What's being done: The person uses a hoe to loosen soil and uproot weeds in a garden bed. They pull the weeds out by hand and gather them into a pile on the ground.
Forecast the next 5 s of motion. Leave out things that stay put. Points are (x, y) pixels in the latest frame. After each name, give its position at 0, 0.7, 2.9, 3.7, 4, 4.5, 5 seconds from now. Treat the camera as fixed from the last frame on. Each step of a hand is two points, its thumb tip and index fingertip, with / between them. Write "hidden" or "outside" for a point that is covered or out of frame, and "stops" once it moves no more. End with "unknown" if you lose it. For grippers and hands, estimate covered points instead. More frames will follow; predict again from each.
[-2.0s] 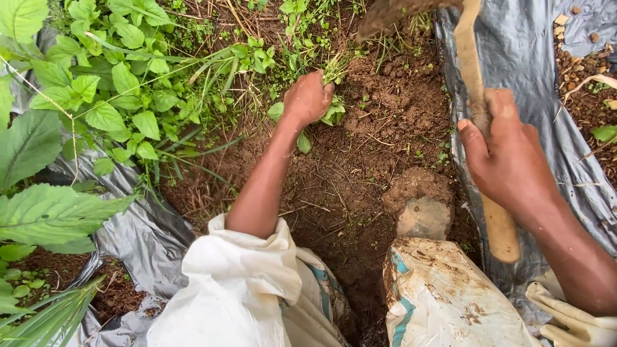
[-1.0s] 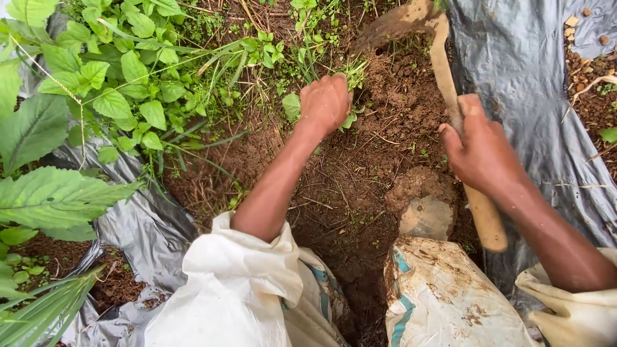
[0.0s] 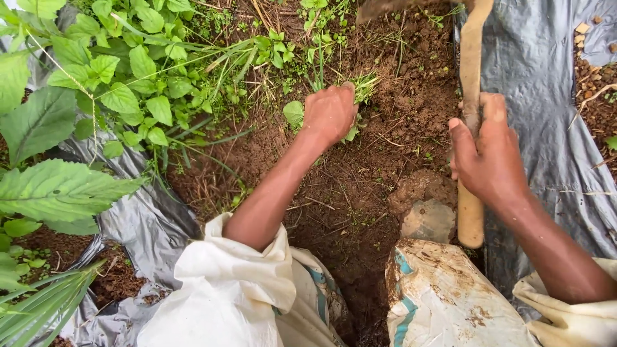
curved hoe with wooden handle: (470, 100) (452, 131) (466, 138) (614, 102) outside outside outside
bunch of leafy green weeds: (353, 104) (339, 113) (193, 283) (220, 203) stops
left hand: (357, 101)/(343, 98) (341, 113)/(332, 118) (221, 245)/(201, 239) (313, 168)/(304, 148) (378, 104)/(365, 53) (367, 88)/(369, 64) (365, 74)/(368, 83)
right hand: (452, 124)/(464, 116) (446, 157)/(452, 154) (441, 102)/(446, 115) (602, 39)/(599, 59) (606, 30)/(603, 17) (607, 24)/(612, 2) (614, 17)/outside

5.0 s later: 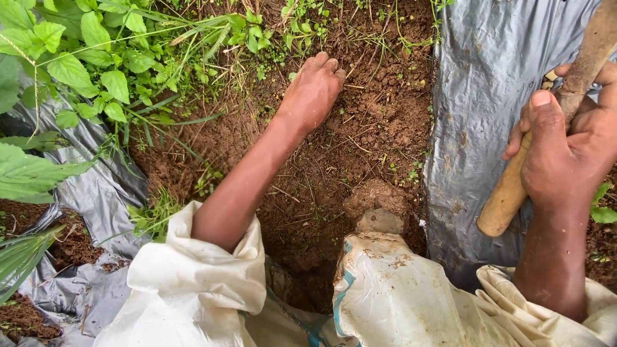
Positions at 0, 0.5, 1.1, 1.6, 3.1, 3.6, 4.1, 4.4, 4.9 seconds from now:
curved hoe with wooden handle: (575, 89) (575, 85) (451, 128) (436, 135) (423, 77) (444, 112) (456, 133) (402, 89) (394, 80)
bunch of dry stalks and grass: (355, 66) (351, 65) (347, 68) (340, 88) (273, 113) (176, 200) (153, 203) (178, 190) (178, 190)
left hand: (329, 86)/(334, 94) (334, 48)/(337, 55) (327, 54)/(320, 89) (311, 75)/(317, 73) (235, 119)/(253, 108) (152, 221)/(154, 224) (136, 238)/(142, 233) (162, 214)/(148, 203) (231, 199)/(237, 162)
right hand: (546, 94)/(576, 67) (542, 95)/(571, 70) (438, 153)/(448, 134) (424, 158)/(433, 132) (409, 86)/(411, 72) unknown

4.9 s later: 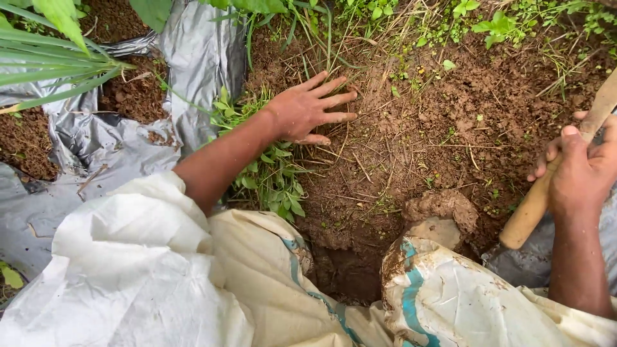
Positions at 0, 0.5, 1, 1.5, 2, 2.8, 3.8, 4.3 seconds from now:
curved hoe with wooden handle: (593, 120) (589, 125) (582, 132) (586, 126) (577, 133) (604, 120) (601, 111) outside
bunch of dry stalks and grass: (318, 67) (309, 97) (310, 99) (309, 136) (307, 162) (307, 162) hidden hidden
left hand: (330, 147)/(358, 115) (306, 162)/(283, 156) (317, 177)/(332, 166) (311, 117)/(301, 96) (271, 123)/(320, 120) (321, 162)/(334, 148) (490, 35)/(484, 32) (497, 49)/(475, 56)
right hand: (572, 128)/(577, 118) (570, 131)/(572, 123) (568, 136)/(569, 116) (563, 135)/(558, 147) (563, 140)/(563, 121) (580, 124)/(595, 114) (573, 126)/(579, 127) (604, 131)/(607, 121)

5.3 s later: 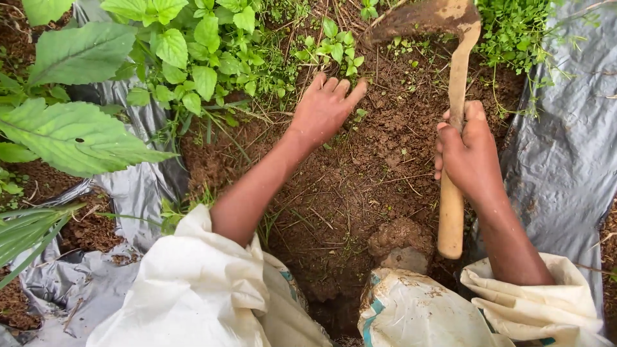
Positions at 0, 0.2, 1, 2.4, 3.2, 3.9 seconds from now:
curved hoe with wooden handle: (457, 104) (421, 88) (424, 96) (440, 122) (444, 126) (423, 139)
small clump of weeds and straw: (333, 48) (333, 48) (315, 56) (316, 69) (326, 74) (325, 86)
left hand: (328, 106)/(363, 80) (316, 77)/(357, 40) (328, 72)/(327, 63) (357, 99)/(326, 66) (339, 92)/(330, 71) (330, 96)/(323, 98)
right hand: (445, 126)/(447, 120) (412, 104)/(413, 100) (418, 108)/(419, 110) (436, 135)/(438, 138) (436, 134)/(445, 141) (417, 151)/(419, 149)

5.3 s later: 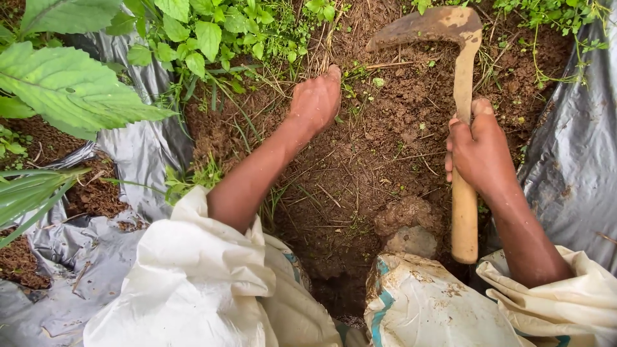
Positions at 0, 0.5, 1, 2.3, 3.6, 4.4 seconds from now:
curved hoe with wooden handle: (463, 108) (451, 112) (424, 156) (283, 188) (568, 93) (564, 95)
small clump of weeds and straw: (333, 69) (341, 83) (334, 113) (236, 195) hidden hidden
left hand: (334, 70)/(336, 106) (337, 90)/(333, 113) (315, 128)/(319, 125) (222, 241)/(217, 209) (358, 87)/(386, 72) (369, 81)/(375, 74)
right hand: (455, 119)/(459, 123) (447, 128)/(446, 117) (422, 171)/(432, 189) (292, 203)/(290, 191) (548, 99)/(564, 94) (546, 98)/(561, 99)

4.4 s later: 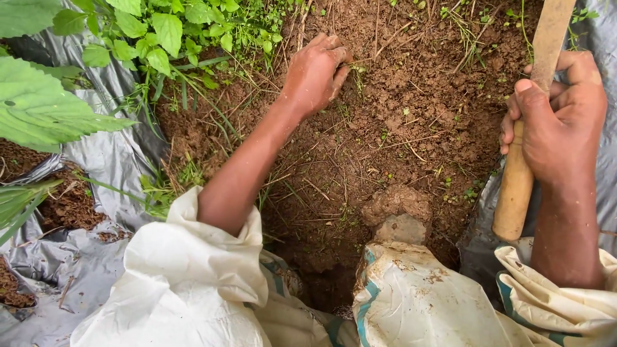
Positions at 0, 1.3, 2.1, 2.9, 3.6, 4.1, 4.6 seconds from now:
curved hoe with wooden handle: (542, 75) (525, 81) (521, 81) (516, 81) (508, 98) (504, 106) (490, 75)
pale twig with small weed sprigs: (303, 29) (303, 29) (301, 53) (305, 67) (190, 145) (181, 151) (176, 153)
left hand: (346, 70)/(351, 62) (302, 83)/(301, 68) (307, 112)/(311, 84) (304, 95)/(304, 82) (181, 193)/(199, 181) (188, 203)/(190, 188) (180, 220)/(167, 177)
right hand: (524, 79)/(539, 79) (508, 81)/(515, 76) (504, 83)/(516, 82) (501, 83)/(512, 82) unknown

